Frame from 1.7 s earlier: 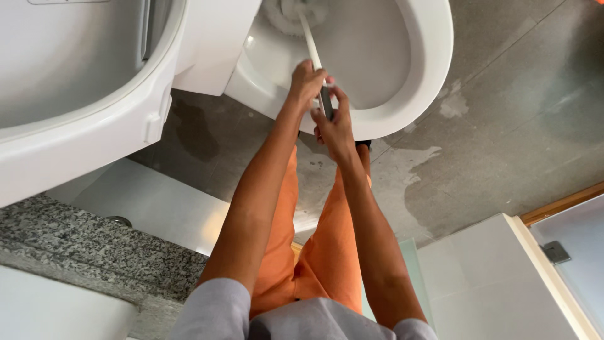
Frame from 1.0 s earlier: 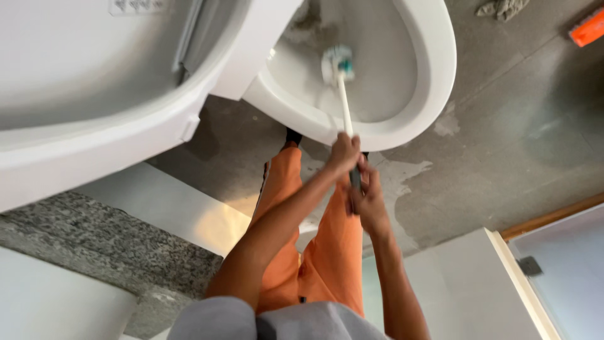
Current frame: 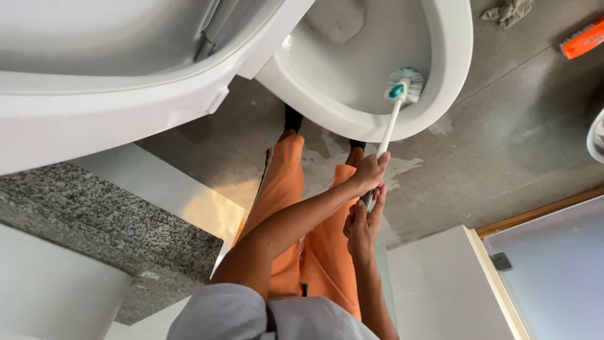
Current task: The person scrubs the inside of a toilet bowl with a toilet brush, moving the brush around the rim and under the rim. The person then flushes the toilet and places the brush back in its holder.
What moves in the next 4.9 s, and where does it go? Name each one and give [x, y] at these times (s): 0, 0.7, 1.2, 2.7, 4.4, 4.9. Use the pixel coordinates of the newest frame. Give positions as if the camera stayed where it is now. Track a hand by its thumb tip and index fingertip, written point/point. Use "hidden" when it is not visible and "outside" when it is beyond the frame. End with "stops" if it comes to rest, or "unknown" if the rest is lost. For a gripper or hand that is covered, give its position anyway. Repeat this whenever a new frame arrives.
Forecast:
white toilet brush with teal bristles: [389, 135] [338, 93] [330, 94] [329, 71] [370, 134] [387, 117]
left hand: [390, 145]/[383, 169] [344, 119]/[331, 91] [325, 112]/[319, 82] [325, 95]/[314, 63] [361, 151]/[358, 118] [380, 134]/[369, 105]
right hand: [363, 194]/[385, 175] [334, 151]/[343, 131] [316, 148]/[321, 131] [315, 130]/[319, 118] [344, 200]/[354, 184] [359, 183]/[366, 174]

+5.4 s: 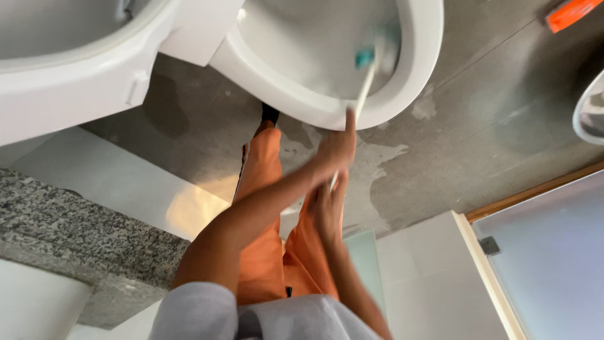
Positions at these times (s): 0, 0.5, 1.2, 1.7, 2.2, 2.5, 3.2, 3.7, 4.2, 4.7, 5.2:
white toilet brush with teal bristles: [360, 106] [333, 120] [305, 103] [345, 114] [277, 61] [337, 105] [278, 87] [318, 119] [341, 137] [323, 138] [304, 125]
left hand: [349, 115]/[338, 85] [329, 136]/[321, 107] [308, 118]/[291, 96] [347, 132]/[349, 126] [323, 101]/[316, 97] [373, 140]/[358, 139] [321, 111]/[315, 114] [358, 142]/[348, 141] [372, 161]/[357, 167] [342, 165]/[330, 164] [325, 153]/[314, 154]
right hand: [325, 169]/[336, 153] [303, 181]/[299, 184] [296, 161]/[288, 159] [347, 176]/[357, 150] [317, 108]/[313, 92] [355, 155]/[356, 137] [314, 131]/[312, 115] [345, 157]/[342, 140] [365, 189]/[361, 171] [315, 191]/[324, 174] [299, 182]/[310, 164]

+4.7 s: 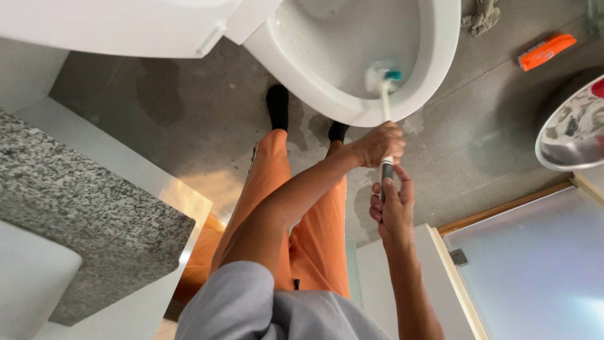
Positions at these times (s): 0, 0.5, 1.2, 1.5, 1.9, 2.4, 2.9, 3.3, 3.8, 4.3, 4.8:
white toilet brush with teal bristles: [387, 127] [371, 112] [369, 55] [383, 115] [331, 31] [344, 42] [344, 42] [369, 66] [390, 62] [372, 77] [406, 69]
left hand: [395, 158]/[382, 156] [380, 144]/[368, 144] [386, 94]/[375, 101] [407, 130]/[400, 134] [356, 71]/[348, 74] [374, 84]/[366, 81] [357, 75]/[356, 63] [380, 96]/[377, 91] [402, 96]/[396, 97] [362, 106]/[365, 96] [397, 101]/[389, 80]
right hand: [382, 176]/[387, 162] [367, 166]/[374, 150] [383, 122]/[378, 114] [414, 162]/[410, 147] [363, 98]/[364, 84] [372, 102]/[377, 87] [365, 100]/[368, 86] [380, 122]/[383, 106] [400, 132]/[407, 115] [362, 136]/[375, 116] [378, 125]/[392, 115]

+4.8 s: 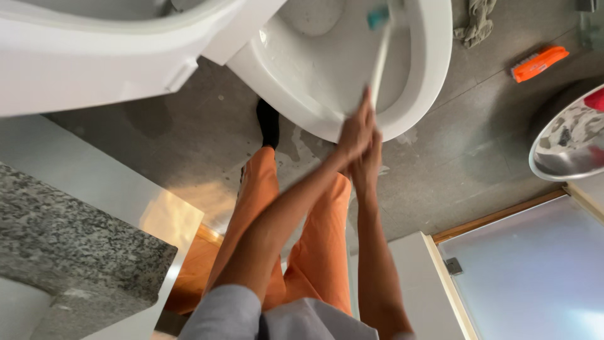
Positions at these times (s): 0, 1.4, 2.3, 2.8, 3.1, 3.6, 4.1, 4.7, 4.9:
white toilet brush with teal bristles: [377, 80] [364, 94] [292, 95] [307, 66] [295, 32] [352, 129] [290, 94] [300, 91] [314, 105]
left hand: [369, 112]/[361, 89] [361, 119]/[350, 91] [297, 108]/[273, 88] [315, 85]/[296, 68] [298, 46]/[295, 41] [369, 157]/[359, 147] [316, 115]/[307, 96] [337, 106]/[338, 100] [338, 128]/[339, 117]
right hand: [348, 138]/[363, 128] [337, 152]/[349, 138] [315, 142]/[324, 118] [316, 127]/[330, 97] [299, 81]/[310, 44] [353, 183]/[356, 190] [321, 136]/[315, 118] [343, 132]/[343, 120] [345, 157]/[345, 136]

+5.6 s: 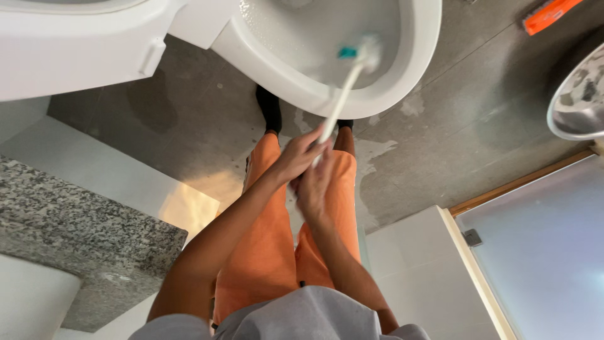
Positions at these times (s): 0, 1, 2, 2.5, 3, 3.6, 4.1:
white toilet brush with teal bristles: [333, 118] [370, 109] [353, 128] [345, 121] [357, 107] [356, 110] [327, 108]
left hand: [323, 139]/[324, 124] [364, 137]/[357, 108] [350, 144]/[340, 117] [347, 135]/[335, 110] [356, 128]/[343, 102] [353, 133]/[341, 107] [332, 131]/[318, 107]
right hand: [316, 151]/[328, 137] [361, 150]/[357, 137] [346, 157]/[345, 141] [341, 160]/[336, 149] [346, 149]/[349, 132] [344, 151]/[342, 136] [337, 157]/[332, 148]

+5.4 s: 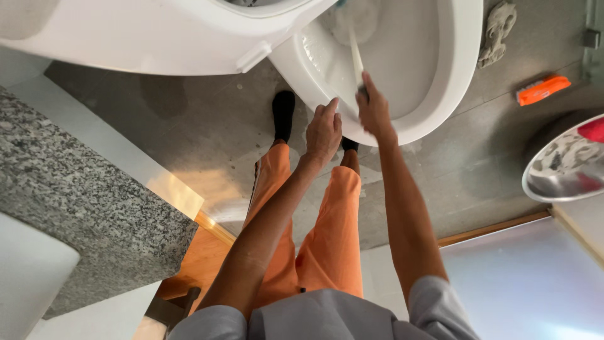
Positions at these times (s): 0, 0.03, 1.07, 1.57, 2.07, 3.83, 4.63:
white toilet brush with teal bristles: [358, 64] [359, 69] [359, 48] [384, 79] [411, 105] [373, 147] [383, 144]
left hand: [339, 116]/[336, 101] [339, 117]/[336, 101] [305, 106]/[298, 86] [272, 102]/[265, 80] [232, 86]/[227, 72] unknown
right hand: [362, 101]/[367, 80] [363, 112]/[369, 90] [371, 80]/[361, 49] [394, 128]/[399, 102] [404, 148]/[416, 125] [366, 189]/[373, 161] [377, 182]/[385, 155]

